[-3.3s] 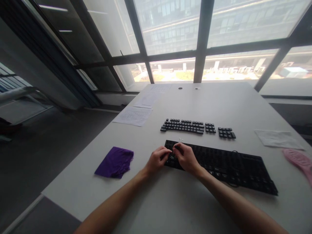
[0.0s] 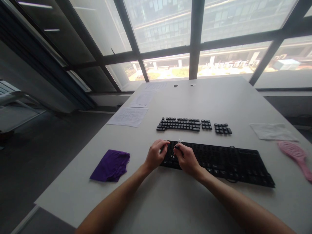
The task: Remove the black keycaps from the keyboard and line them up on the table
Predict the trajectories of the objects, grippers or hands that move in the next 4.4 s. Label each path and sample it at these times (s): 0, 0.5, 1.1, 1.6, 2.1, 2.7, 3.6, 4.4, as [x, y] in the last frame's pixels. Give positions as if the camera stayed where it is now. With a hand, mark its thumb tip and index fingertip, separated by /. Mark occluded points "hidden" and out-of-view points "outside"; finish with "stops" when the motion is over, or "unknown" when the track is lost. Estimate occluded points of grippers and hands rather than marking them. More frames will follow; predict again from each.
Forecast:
wire keycap puller: [176, 147] [172, 153] [177, 147] [179, 145] [179, 144] [179, 145] [183, 142] [179, 148]
black keycap: hidden hidden [173, 155] [174, 155] [164, 134] [165, 130] hidden [162, 130]
left hand: [166, 146]/[169, 144] [170, 159]/[172, 160] [175, 158]/[174, 153] [174, 158]/[176, 155] [166, 135]/[164, 134] [167, 132]/[167, 131] [166, 134]/[168, 133] [173, 155]/[177, 156]
right hand: [175, 149]/[175, 154] [172, 156]/[173, 161] [175, 150]/[176, 154] [177, 148]/[177, 152] [177, 148]/[177, 152] [177, 147]/[176, 152] [181, 144]/[181, 149] [177, 149]/[179, 155]

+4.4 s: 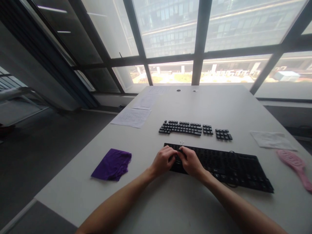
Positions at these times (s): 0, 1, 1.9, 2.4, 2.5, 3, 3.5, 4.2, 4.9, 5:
wire keycap puller: [180, 150] [181, 155] [189, 146] [189, 146] [189, 147] [193, 145] [187, 151] [182, 160] [189, 151] [190, 150]
black keycap: hidden [178, 162] [173, 140] [171, 133] [170, 133] [167, 131] stops
left hand: [174, 156]/[178, 158] [180, 165]/[180, 164] [175, 143]/[174, 142] [173, 135]/[173, 135] [173, 135]/[173, 134] [172, 131]/[171, 131] [179, 157]/[182, 158] [182, 168]/[181, 167] [185, 163]/[185, 160] [184, 162]/[185, 158]
right hand: [179, 151]/[180, 157] [181, 158]/[180, 162] [186, 148]/[186, 151] [186, 148]/[185, 153] [186, 148]/[185, 153] [190, 147]/[188, 151] [186, 153]/[187, 158] [182, 164]/[183, 168] [187, 155]/[186, 158] [188, 154]/[187, 157]

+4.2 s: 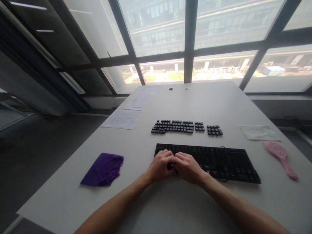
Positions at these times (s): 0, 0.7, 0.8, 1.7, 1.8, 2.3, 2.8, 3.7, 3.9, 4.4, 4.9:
wire keycap puller: [174, 159] [181, 150] [181, 149] [181, 147] [182, 147] [181, 147] [182, 147] [182, 147] [188, 143] [180, 151] [180, 158]
black keycap: hidden [175, 158] [175, 158] [166, 139] [167, 136] [164, 133] stops
left hand: [175, 167]/[174, 166] [177, 162]/[177, 159] [176, 161]/[177, 157] [167, 142]/[168, 139] [167, 137]/[168, 136] [168, 134]/[168, 134] [167, 133]/[167, 131] [165, 132]/[167, 130] [165, 131]/[167, 128] [175, 160]/[178, 161] [182, 167]/[179, 165]
right hand: [174, 163]/[175, 168] [178, 154]/[178, 157] [179, 153]/[178, 156] [179, 149]/[180, 154] [179, 150]/[180, 155] [179, 150]/[179, 154] [180, 149]/[180, 154] [179, 149]/[180, 154] [184, 145]/[184, 150] [180, 154]/[182, 159] [181, 161]/[180, 166]

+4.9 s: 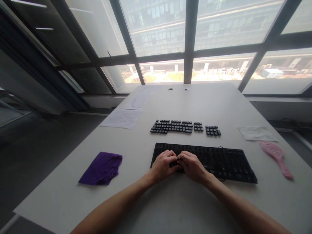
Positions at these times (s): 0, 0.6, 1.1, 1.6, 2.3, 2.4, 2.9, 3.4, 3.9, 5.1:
wire keycap puller: [178, 157] [185, 149] [186, 147] [186, 147] [192, 145] [193, 144] [184, 150] [179, 161] [187, 152] [189, 149]
black keycap: hidden [180, 158] [170, 138] [168, 133] stops
left hand: [180, 166]/[178, 164] [181, 164]/[181, 158] [171, 139]/[172, 137] [170, 134]/[170, 133] [171, 133]/[171, 131] [173, 137]/[176, 136] [177, 159]/[182, 159] [181, 168]/[182, 166] [185, 163]/[184, 161] [183, 161]/[186, 158]
right hand: [179, 160]/[179, 165] [182, 152]/[182, 155] [183, 150]/[183, 153] [183, 150]/[183, 153] [189, 145]/[188, 150] [190, 146]/[189, 150] [184, 153]/[186, 159] [181, 163]/[183, 167] [185, 156]/[186, 160] [187, 151]/[187, 154]

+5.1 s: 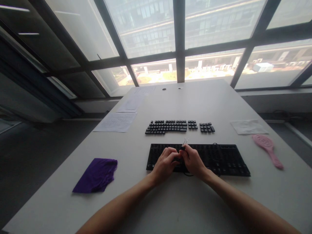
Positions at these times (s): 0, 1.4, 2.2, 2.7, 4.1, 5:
black keycap: [178, 158] [168, 136] [164, 133] stops
left hand: [178, 161]/[181, 158] [169, 137]/[169, 136] [167, 134]/[167, 133] [173, 146]/[177, 145] [183, 162]/[183, 160] [180, 162]/[184, 159]

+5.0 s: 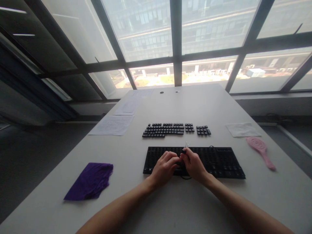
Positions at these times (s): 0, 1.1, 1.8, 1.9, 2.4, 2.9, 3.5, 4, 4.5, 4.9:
wire keycap puller: [184, 151] [184, 152] [184, 153] [183, 154] [181, 162] [188, 153] [188, 150] [190, 149] [190, 149] [193, 147]
black keycap: [179, 161] [164, 136] [165, 136] [165, 136] [165, 136] [165, 136] [165, 136] hidden hidden hidden
black keycap: hidden hidden hidden hidden hidden [184, 161] [183, 160] [174, 143] [169, 136] [168, 136]
left hand: [178, 165]/[181, 162] [167, 137]/[167, 136] [179, 162]/[182, 162] [178, 164]/[181, 165] [183, 167]/[181, 167] [184, 165]/[184, 162] [181, 163]/[183, 158] [175, 146]/[175, 145] [171, 137]/[171, 137] [171, 136]/[172, 137]
right hand: [182, 154]/[181, 156] [182, 154]/[182, 157] [183, 156]/[186, 161] [183, 157]/[185, 162] [183, 165]/[183, 170] [187, 156]/[187, 161] [186, 154]/[186, 156] [187, 151]/[187, 155] [187, 151]/[187, 155] [190, 148]/[190, 153]

